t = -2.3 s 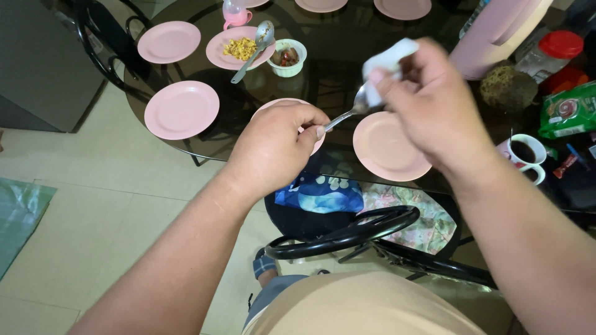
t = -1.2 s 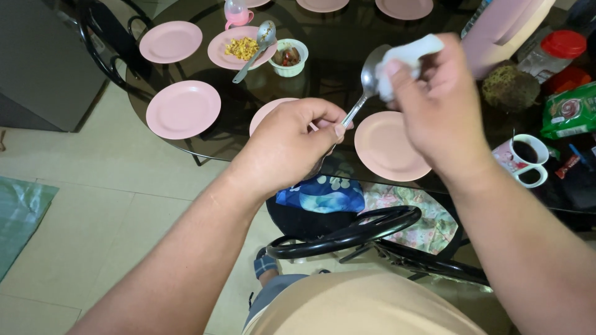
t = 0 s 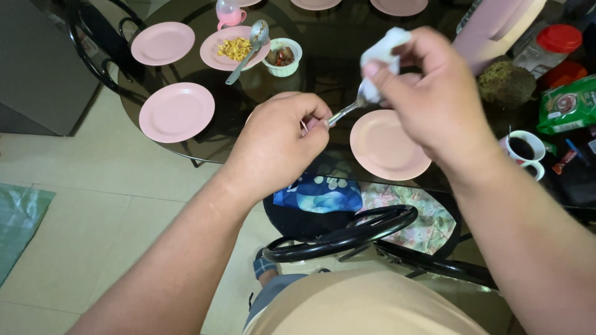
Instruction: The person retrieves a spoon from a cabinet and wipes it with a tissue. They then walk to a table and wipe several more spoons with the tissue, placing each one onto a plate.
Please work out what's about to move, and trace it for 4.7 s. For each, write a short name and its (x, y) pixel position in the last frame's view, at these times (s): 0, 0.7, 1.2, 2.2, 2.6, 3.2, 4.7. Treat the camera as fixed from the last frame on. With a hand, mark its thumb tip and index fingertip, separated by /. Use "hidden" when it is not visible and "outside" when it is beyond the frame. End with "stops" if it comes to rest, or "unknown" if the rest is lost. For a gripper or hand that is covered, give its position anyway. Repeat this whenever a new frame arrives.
metal spoon: hidden hidden hidden hidden (319, 94) (320, 99) (330, 118)
white tissue: (382, 61) (387, 66) (383, 77) (360, 99) (381, 76) (392, 61) (415, 114)
left hand: (322, 129)/(324, 120) (329, 121)/(334, 121) (326, 112)/(335, 113) (343, 118)/(344, 107) (314, 115)/(321, 114) (318, 114)/(334, 110) (333, 141)/(337, 123)
right hand: (371, 68)/(380, 54) (372, 88)/(383, 72) (377, 88)/(386, 72) (367, 102)/(365, 89) (376, 93)/(383, 61) (392, 62)/(392, 44) (420, 113)/(417, 103)

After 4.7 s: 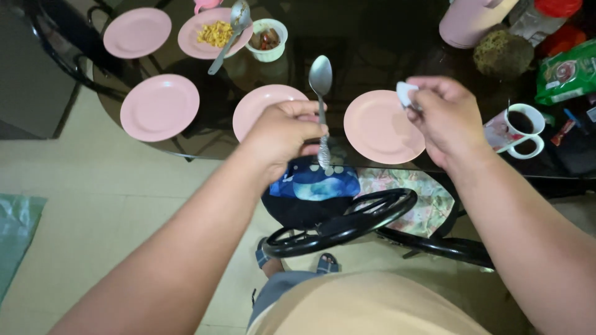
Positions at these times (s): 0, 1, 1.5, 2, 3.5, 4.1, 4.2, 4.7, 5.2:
metal spoon: (322, 108) (370, 139) (399, 146) stops
white tissue: (407, 94) (438, 162) (463, 163) (553, 187) hidden hidden hidden hidden hidden
left hand: (325, 129)/(327, 109) (360, 152)/(359, 143) (362, 140)/(361, 138) (387, 98)/(390, 105) unknown
right hand: (413, 93)/(409, 83) (445, 159)/(442, 153) (472, 160)/(471, 153) (572, 191)/(582, 178) unknown

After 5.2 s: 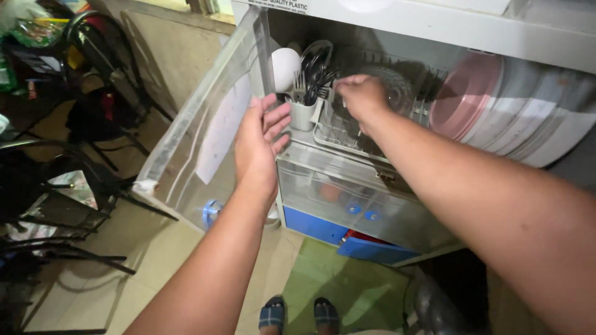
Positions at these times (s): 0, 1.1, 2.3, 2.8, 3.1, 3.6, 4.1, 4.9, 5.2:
metal spoon: hidden (342, 64) outside outside outside outside outside hidden outside
white tissue: hidden (388, 54) (35, 262) outside outside hidden hidden hidden hidden
left hand: (253, 103)/(275, 97) (280, 87)/(284, 83) outside outside outside outside outside unknown
right hand: (334, 83)/(333, 81) (369, 40)/(374, 45) outside outside outside unknown

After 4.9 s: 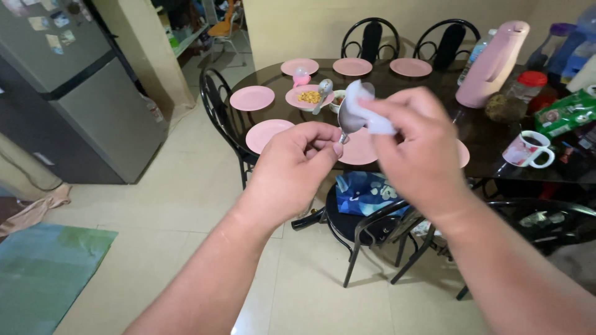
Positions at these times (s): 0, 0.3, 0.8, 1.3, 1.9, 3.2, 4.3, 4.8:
metal spoon: (344, 138) (339, 152) (354, 138) (343, 132) (343, 129) (347, 150) (349, 139) (340, 138)
white tissue: (367, 110) (359, 135) (360, 138) (397, 97) (394, 82) (359, 134) (365, 128) (354, 142)
left hand: (338, 151)/(341, 143) (337, 165)/(340, 157) (350, 156)/(355, 149) (341, 143)/(340, 134) (344, 132)/(348, 119) (339, 158)/(343, 151) (343, 151)/(349, 143) (337, 136)/(335, 129)
right hand: (379, 126)/(362, 100) (361, 146)/(352, 125) (360, 150)/(352, 131) (402, 104)/(401, 88) (401, 78)/(393, 58) (364, 129)/(360, 118) (376, 136)/(358, 119) (350, 150)/(344, 137)

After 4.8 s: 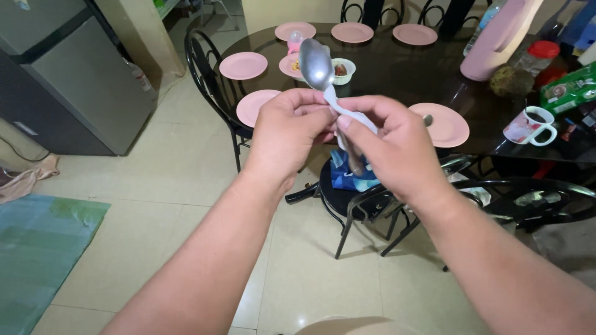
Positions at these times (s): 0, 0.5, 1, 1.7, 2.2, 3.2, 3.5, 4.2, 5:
metal spoon: (335, 110) (333, 109) (310, 101) (330, 120) (323, 99) (334, 112) (337, 113) (334, 105) (333, 99)
white tissue: (350, 115) (347, 133) (345, 140) (337, 126) (354, 143) (349, 129) (356, 139) (355, 135) (348, 128)
left hand: (331, 108)/(330, 100) (329, 101)/(329, 112) (294, 88)/(295, 98) (323, 111)/(323, 119) (306, 81)/(309, 90) (327, 98)/(331, 101) (331, 96)/(331, 103) (331, 98)/(338, 100) (337, 102)/(339, 106)
right hand: (345, 124)/(340, 109) (344, 120)/(342, 109) (344, 132)/(355, 120) (339, 117)/(327, 110) (354, 134)/(358, 121) (346, 119)/(348, 114) (349, 128)/(356, 122) (350, 128)/(355, 120) (352, 123)/(335, 123)

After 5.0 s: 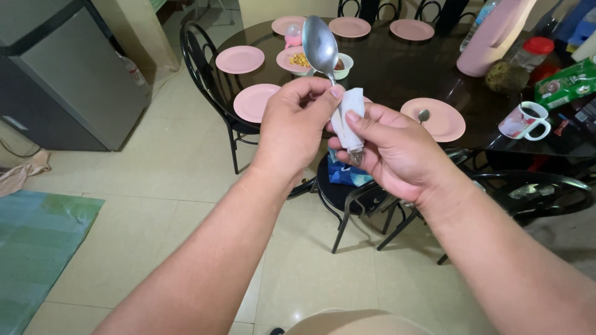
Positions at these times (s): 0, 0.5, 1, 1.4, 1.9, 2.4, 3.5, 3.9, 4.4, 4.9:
metal spoon: (335, 89) (316, 90) (329, 100) (350, 120) (357, 125) (343, 122) (348, 120) (303, 138) (308, 166) (293, 120)
white tissue: (349, 118) (356, 133) (382, 74) (380, 90) (371, 118) (411, 86) (331, 128) (367, 119) (315, 168) (307, 155)
left hand: (339, 92)/(341, 96) (308, 75)/(309, 78) (330, 110)/(331, 118) (348, 129)/(347, 134) (355, 136)/(356, 144) (336, 133)/(335, 131) (330, 144)/(333, 146) (293, 151)/(305, 149) (296, 172)/(295, 149) (286, 101)/(290, 101)
right hand: (354, 113)/(336, 114) (353, 134)/(348, 132) (380, 72)/(387, 58) (378, 90)/(376, 82) (361, 123)/(361, 109) (407, 80)/(410, 69) (337, 142)/(331, 124) (367, 112)/(374, 107) (311, 152)/(319, 149) (301, 150)/(307, 142)

